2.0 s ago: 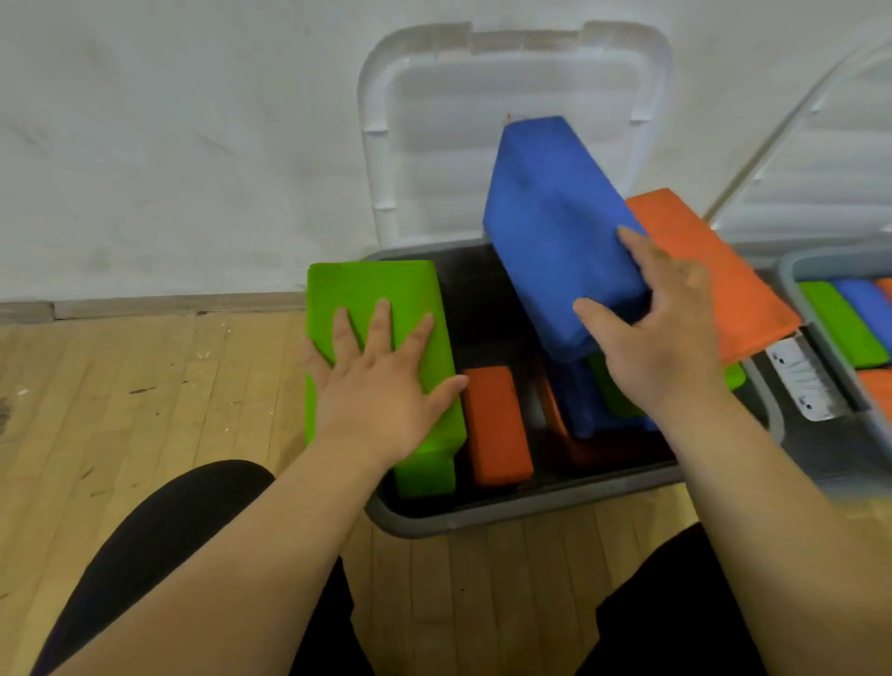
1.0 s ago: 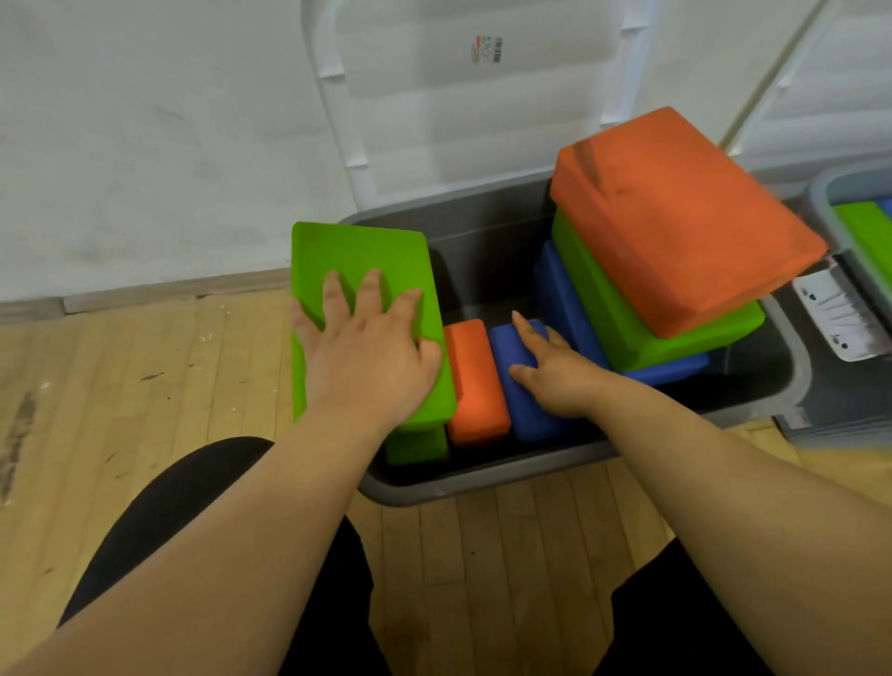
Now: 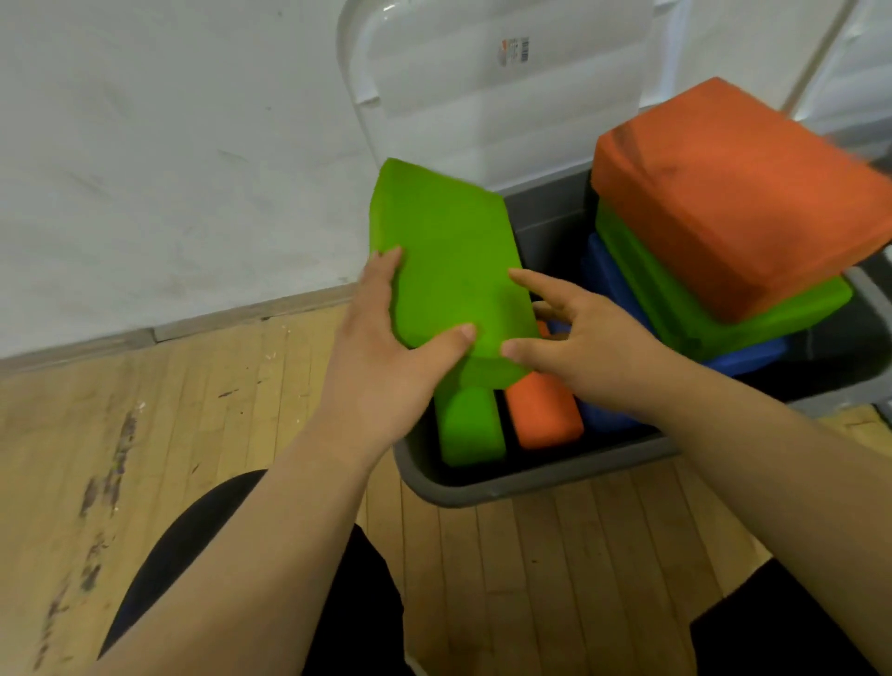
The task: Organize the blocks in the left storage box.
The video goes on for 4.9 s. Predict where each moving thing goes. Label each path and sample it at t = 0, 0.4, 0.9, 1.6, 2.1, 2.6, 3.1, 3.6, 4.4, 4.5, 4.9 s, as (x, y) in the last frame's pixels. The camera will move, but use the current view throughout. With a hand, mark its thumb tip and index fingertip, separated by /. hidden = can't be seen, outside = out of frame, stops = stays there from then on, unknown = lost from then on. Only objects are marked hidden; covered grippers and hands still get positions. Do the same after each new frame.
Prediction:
green foam block: (449, 272) (533, 260) (640, 231) (589, 223) (525, 264) (662, 241) stops
orange foam block: (739, 195) (783, 171) (805, 163) (826, 142) (799, 148) (828, 145) (796, 53) outside (620, 229) (628, 220) (642, 222)
green foam block: (697, 307) (697, 307) (697, 307) (697, 307) (697, 307) (697, 307) (697, 307) (697, 307) (692, 245) (688, 241) (696, 252)
left hand: (474, 331)/(402, 249) (509, 289)/(468, 210) (613, 277)/(560, 152) (569, 213)/(555, 134) (522, 253)/(477, 216) (729, 214)/(658, 193) (617, 142)/(567, 73) (658, 89)/outside (578, 227)/(529, 201) (587, 222)/(541, 200) (612, 241)/(581, 228)
right hand: (496, 358)/(507, 277) (643, 196)/(661, 120) (673, 233)/(694, 158) (704, 210)/(711, 175) (683, 213)/(695, 174) (817, 153)/(846, 111) (640, 240)/(634, 185) (675, 277)/(728, 210) (668, 263)/(748, 185) (674, 264)/(753, 185) (678, 272)/(751, 197)

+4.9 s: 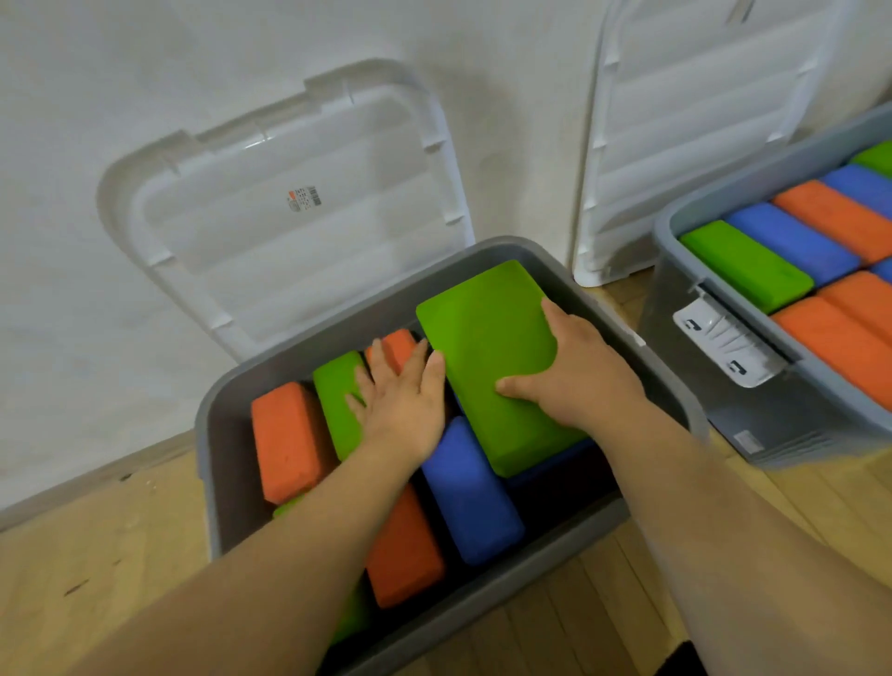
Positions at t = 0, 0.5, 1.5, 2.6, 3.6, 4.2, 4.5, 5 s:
green foam block: (502, 365) (312, 462) (351, 531) stops
blue foam block: (548, 464) (548, 464) (343, 315) (313, 393) (306, 519) stops
blue foam block: hidden (510, 492) (510, 492) (495, 372) (215, 358) (210, 350) (197, 359) (177, 373)
orange foam block: hidden hidden (545, 558) (545, 558) (545, 558) (507, 441) (508, 439) (490, 439)
left hand: (439, 353)/(417, 338) (368, 432)/(322, 371) (346, 332)/(288, 264) (355, 400)/(306, 341) (362, 362)/(341, 286) (358, 370)/(338, 284) (357, 374)/(339, 284) (344, 372)/(330, 290)
right hand: (496, 382)/(548, 296) (432, 406)/(417, 362) (416, 334)/(422, 269) (498, 357)/(528, 289) (463, 358)/(485, 322) (507, 442)/(575, 372) (506, 453)/(560, 391) (504, 457)/(537, 364)

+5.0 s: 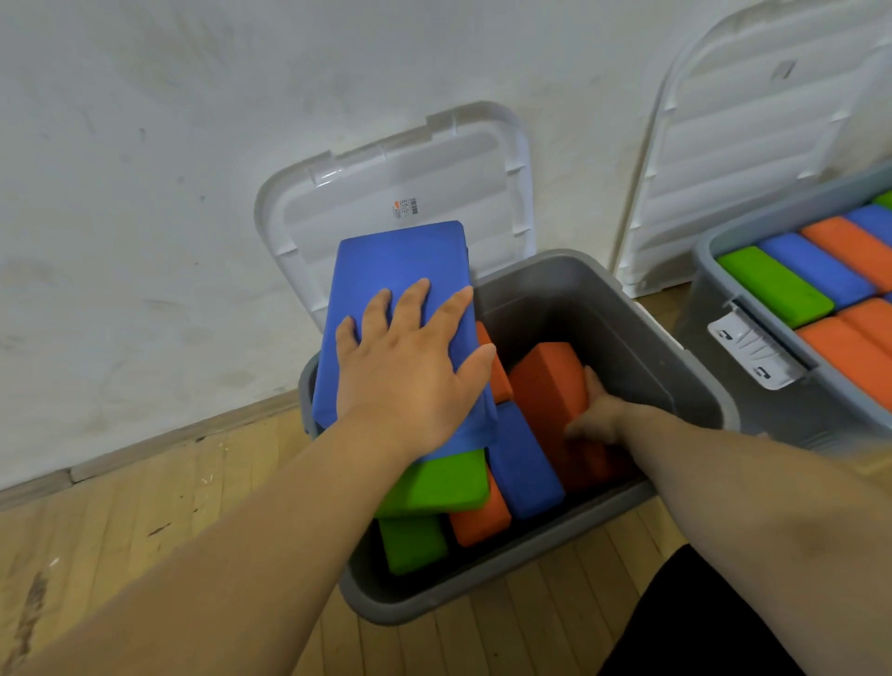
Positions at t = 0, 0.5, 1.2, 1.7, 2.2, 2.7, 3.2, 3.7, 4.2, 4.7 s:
green foam block: (435, 482) (435, 482) (435, 482) (435, 482) (435, 482) (435, 482) (435, 482) (435, 482) (435, 482) (436, 400)
blue foam block: (467, 439) (467, 439) (467, 439) (446, 388) (430, 348) (416, 315) (439, 327) (431, 337) (435, 307) (571, 275)
blue foam block: (399, 330) (390, 322) (397, 325) (401, 311) (390, 276) (613, 293) (658, 361) (621, 406) (608, 379) (608, 379)
orange foam block: (562, 414) (614, 310) (627, 427) (551, 428) (559, 422) (566, 417) stops
left hand: (486, 342)/(461, 284) (481, 335)/(458, 278) (497, 335)/(466, 277) (484, 324)/(466, 273) (415, 360)/(344, 301) (483, 376)/(426, 322) (502, 376)/(442, 325) (494, 391)/(436, 346) (460, 362)/(384, 331) (488, 419)/(425, 365)
right hand: (561, 438)/(590, 361) (611, 320)/(643, 244) (620, 365)/(636, 317) (535, 402)/(535, 370) (440, 347)/(471, 274) (626, 310)/(634, 271) (600, 348)/(604, 323) (585, 404)/(574, 354) (484, 355)/(485, 324) (572, 276)/(576, 231)

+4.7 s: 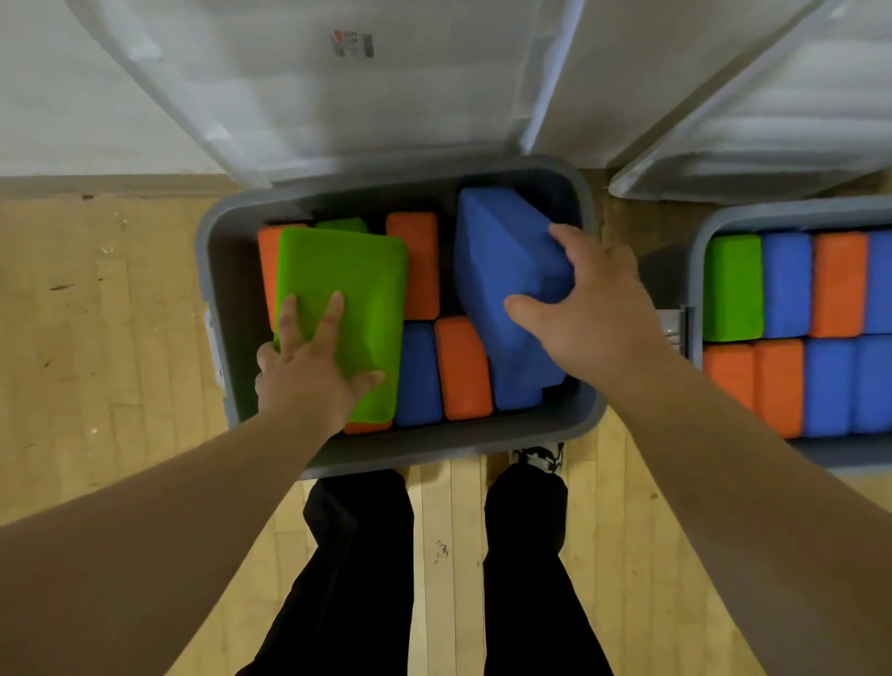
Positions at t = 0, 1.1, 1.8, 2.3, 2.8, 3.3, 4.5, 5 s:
green foam block: (340, 323) (339, 325) (348, 329) (541, 270) (569, 244) (563, 248) (504, 231) (494, 253)
blue foam block: (513, 283) (446, 258) stops
left hand: (382, 371)/(334, 292) (366, 380)/(321, 287) (358, 382)/(301, 292) (469, 327)/(450, 242) (465, 335)/(454, 248) (462, 336)/(448, 250) (450, 336)/(442, 250) (447, 342)/(443, 264)
right hand: (508, 300)/(552, 219) (429, 247)/(449, 179) (389, 363)/(406, 305) (553, 327)/(583, 236) (581, 246)/(638, 196) (580, 305)/(650, 224) (471, 262)/(499, 189) (474, 267)/(490, 221)

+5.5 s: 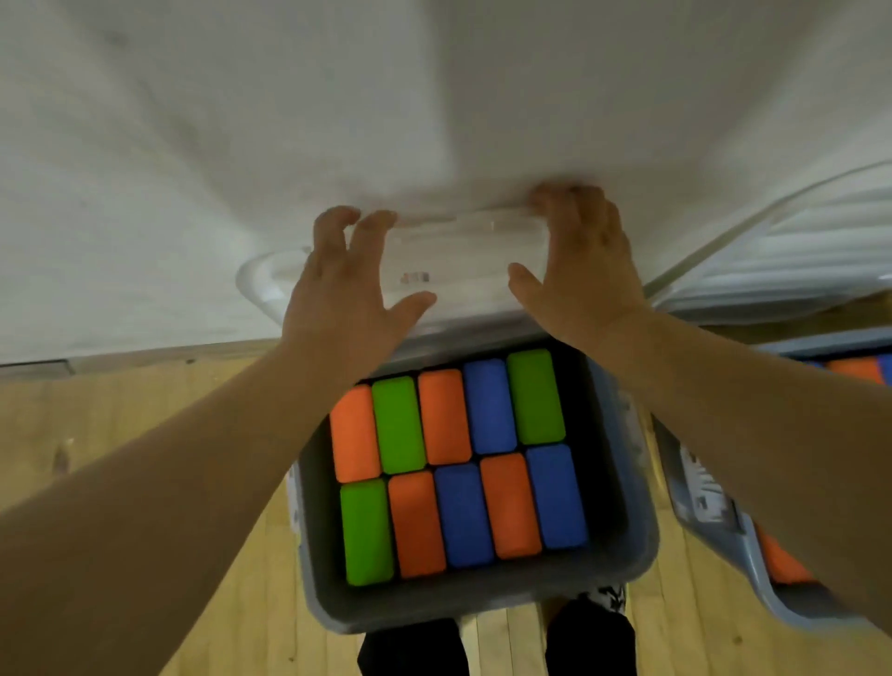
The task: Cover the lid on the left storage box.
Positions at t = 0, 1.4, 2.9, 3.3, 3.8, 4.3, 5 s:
white plastic lid: (418, 276) (308, 602) (461, 447) (442, 459) (456, 439) (462, 436) (465, 451)
left hand: (426, 297)/(387, 215) outside/(60, 560) (313, 542)/(278, 483) (385, 528)/(347, 452) (539, 550)/(533, 447) (541, 546)/(539, 444) (538, 563)/(550, 466)
right hand: (514, 271)/(537, 204) (165, 460)/(180, 390) (407, 539)/(405, 449) (492, 461)/(515, 398) (593, 451)/(627, 438) (626, 482)/(649, 438) (635, 519)/(649, 471)

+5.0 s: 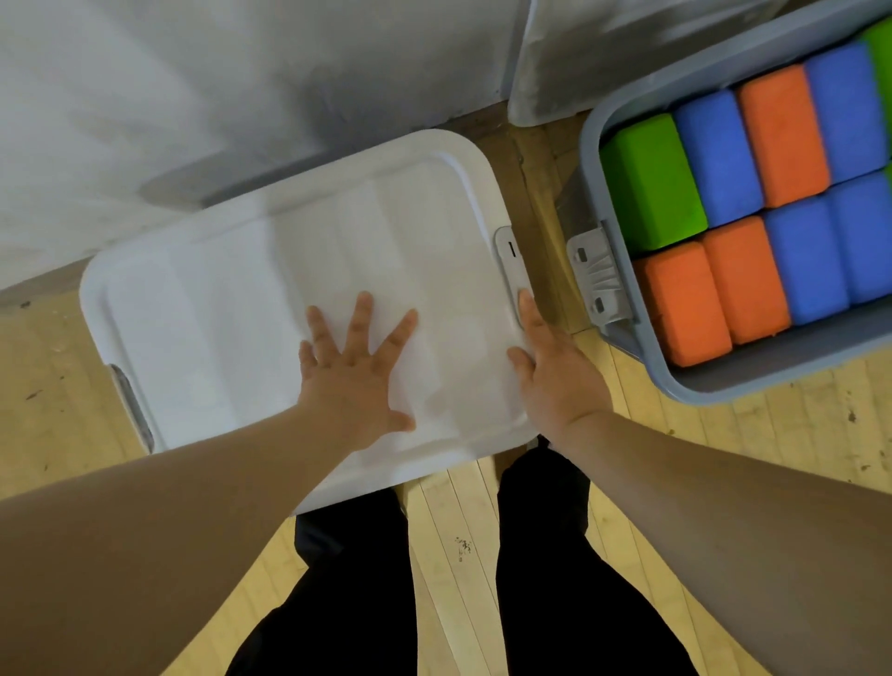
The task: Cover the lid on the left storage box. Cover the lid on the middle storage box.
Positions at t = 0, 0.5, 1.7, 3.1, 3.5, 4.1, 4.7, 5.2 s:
white plastic lid: (314, 318) (285, 366) stops
white plastic lid: (627, 49) (627, 49) hidden hidden hidden hidden hidden (862, 184)
left hand: (417, 416)/(406, 307) (616, 348)/(520, 123) unknown
right hand: (516, 344)/(526, 284) (855, 243)/(885, 95) unknown

